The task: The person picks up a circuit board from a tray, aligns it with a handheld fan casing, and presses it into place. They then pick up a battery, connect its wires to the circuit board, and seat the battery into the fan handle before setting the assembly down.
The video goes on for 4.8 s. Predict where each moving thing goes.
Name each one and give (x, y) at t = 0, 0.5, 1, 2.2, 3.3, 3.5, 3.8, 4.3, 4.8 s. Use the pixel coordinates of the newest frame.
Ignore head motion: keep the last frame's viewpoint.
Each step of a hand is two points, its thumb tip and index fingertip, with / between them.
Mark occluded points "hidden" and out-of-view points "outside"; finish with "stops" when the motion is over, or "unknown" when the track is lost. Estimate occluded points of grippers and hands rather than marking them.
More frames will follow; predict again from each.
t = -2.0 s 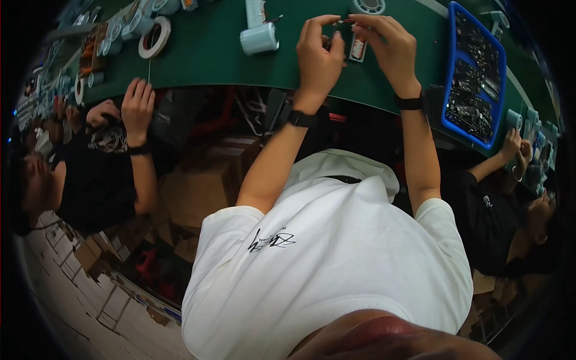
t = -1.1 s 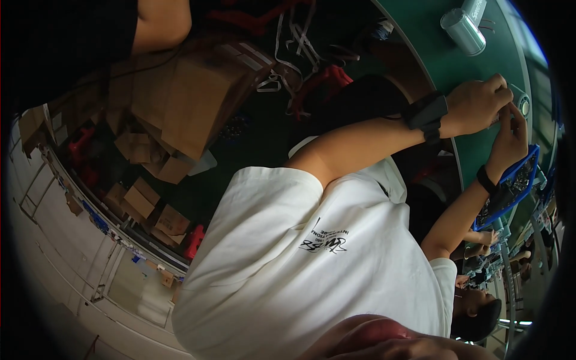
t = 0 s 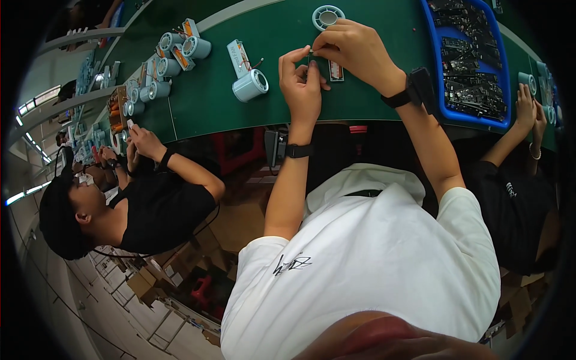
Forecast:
small black circuit board: (311, 61) (312, 62) (314, 55) (341, 43) hidden hidden hidden hidden hidden
left hand: (314, 63)/(310, 49) (317, 63)/(313, 47) (322, 56)/(317, 42) (351, 45)/(339, 34) (339, 34)/(334, 35) (327, 38)/(319, 38) (332, 52)/(329, 46) outside (277, 47)/(264, 27)
right hand: (317, 50)/(320, 46) (320, 50)/(319, 41) (336, 45)/(333, 37) (353, 44)/(341, 30) (348, 44)/(343, 4) (328, 44)/(335, 7) (341, 44)/(343, 13) (356, 71)/(353, 53) (364, 76)/(356, 64)

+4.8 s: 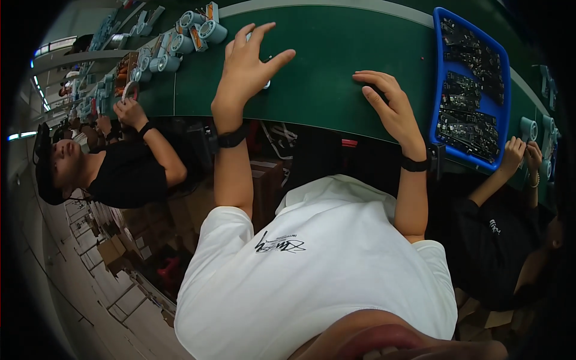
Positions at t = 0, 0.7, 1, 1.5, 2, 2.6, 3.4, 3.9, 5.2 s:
light blue handheld fan casing: (266, 84) (335, 89) (365, 78) (366, 81) (365, 77) (366, 76) (358, 76) stops
small black circuit board: hidden hidden hidden hidden (453, 72) (476, 72) (366, 112) (358, 115) (339, 85)
left hand: (284, 47)/(276, 25) (331, 101)/(342, 74) (370, 87)/(367, 52) (365, 84)/(373, 47) (364, 100)/(361, 69) (362, 94)/(352, 62) (365, 112)/(353, 76) (357, 126)/(352, 110) (345, 86)/(347, 74)
right hand: (362, 91)/(357, 77) (347, 113)/(357, 92) (366, 101)/(378, 94) (435, 62)/(441, 44) (451, 73)/(451, 59) (473, 81)/(476, 75) (368, 127)/(381, 113) (358, 114)/(365, 99) (368, 90)/(363, 81)

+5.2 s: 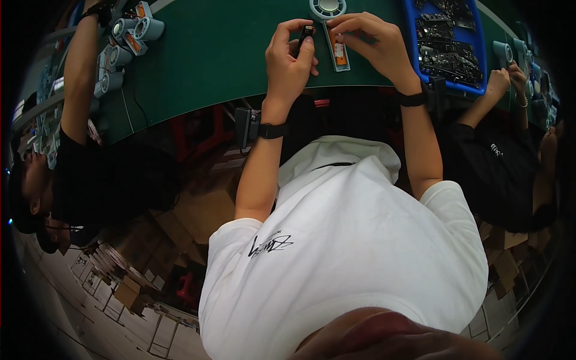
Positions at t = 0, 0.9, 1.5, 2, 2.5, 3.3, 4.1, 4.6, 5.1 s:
right hand: (339, 37)/(332, 28) (318, 30)/(325, 30) (318, 30)/(329, 31) (322, 37)/(324, 31) (359, 23)/(355, 14) (343, 15)/(345, 7) (320, 28)/(321, 24) (318, 30)/(323, 25) (320, 34)/(324, 29)

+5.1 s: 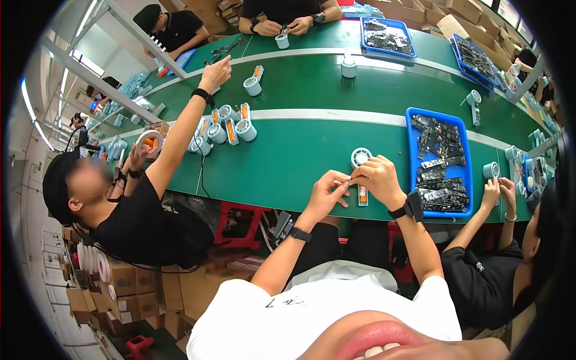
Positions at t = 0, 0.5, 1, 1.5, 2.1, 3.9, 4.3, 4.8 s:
small black circuit board: (346, 184) (341, 177) (339, 178) (341, 178) (341, 176) (354, 178) (356, 178) (346, 178)
left hand: (346, 184)/(348, 180) (344, 178)/(345, 173) (344, 179)/(344, 174) (344, 176)/(344, 171) (344, 173)/(344, 169) (355, 177)/(354, 174) (355, 179)/(354, 176) (354, 175)/(349, 171)
right hand: (353, 181)/(356, 177) (363, 184)/(365, 175) (367, 185)/(368, 178) (359, 180)/(358, 174) (350, 174)/(352, 171) (370, 171)/(369, 167) (366, 183)/(362, 177) (359, 185)/(359, 167)

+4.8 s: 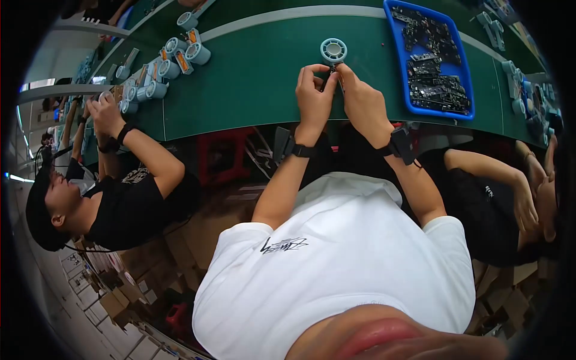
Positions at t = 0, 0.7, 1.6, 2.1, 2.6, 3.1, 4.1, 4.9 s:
light blue handheld fan casing: (336, 59) (336, 59) (340, 60) outside outside outside hidden hidden
light blue handheld fan casing: (188, 19) (188, 19) (188, 19) (188, 19) outside (349, 36) (323, 64) (323, 64)
small black circuit board: hidden hidden hidden hidden hidden (428, 41) (290, 77) (301, 70)
left hand: (336, 75)/(329, 71) (337, 73)/(330, 69) (334, 74)/(333, 68) outside outside (328, 35)/(353, 30) (298, 76)/(296, 67) (305, 71)/(303, 60)
right hand: (344, 85)/(341, 66) (349, 81)/(341, 69) (337, 78)/(347, 40) (394, 81)/(396, 57) (415, 30)/(429, 30) (422, 43)/(428, 37) (312, 68)/(308, 57) (312, 69)/(319, 68)

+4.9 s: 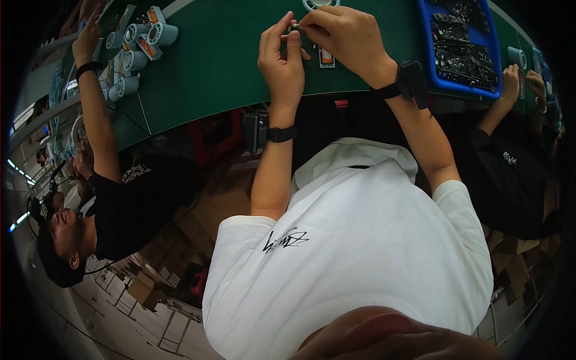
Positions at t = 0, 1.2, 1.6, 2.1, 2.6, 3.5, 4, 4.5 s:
left hand: (297, 31)/(294, 17) (291, 30)/(291, 26) (293, 29)/(294, 27) (300, 29)/(300, 28) stops
right hand: (307, 28)/(316, 26) (306, 29)/(311, 25) (309, 27)/(314, 24) (322, 27)/(323, 22) (339, 38)/(336, 23) (319, 24)/(319, 20) (310, 30)/(315, 26) (313, 22)/(313, 17)

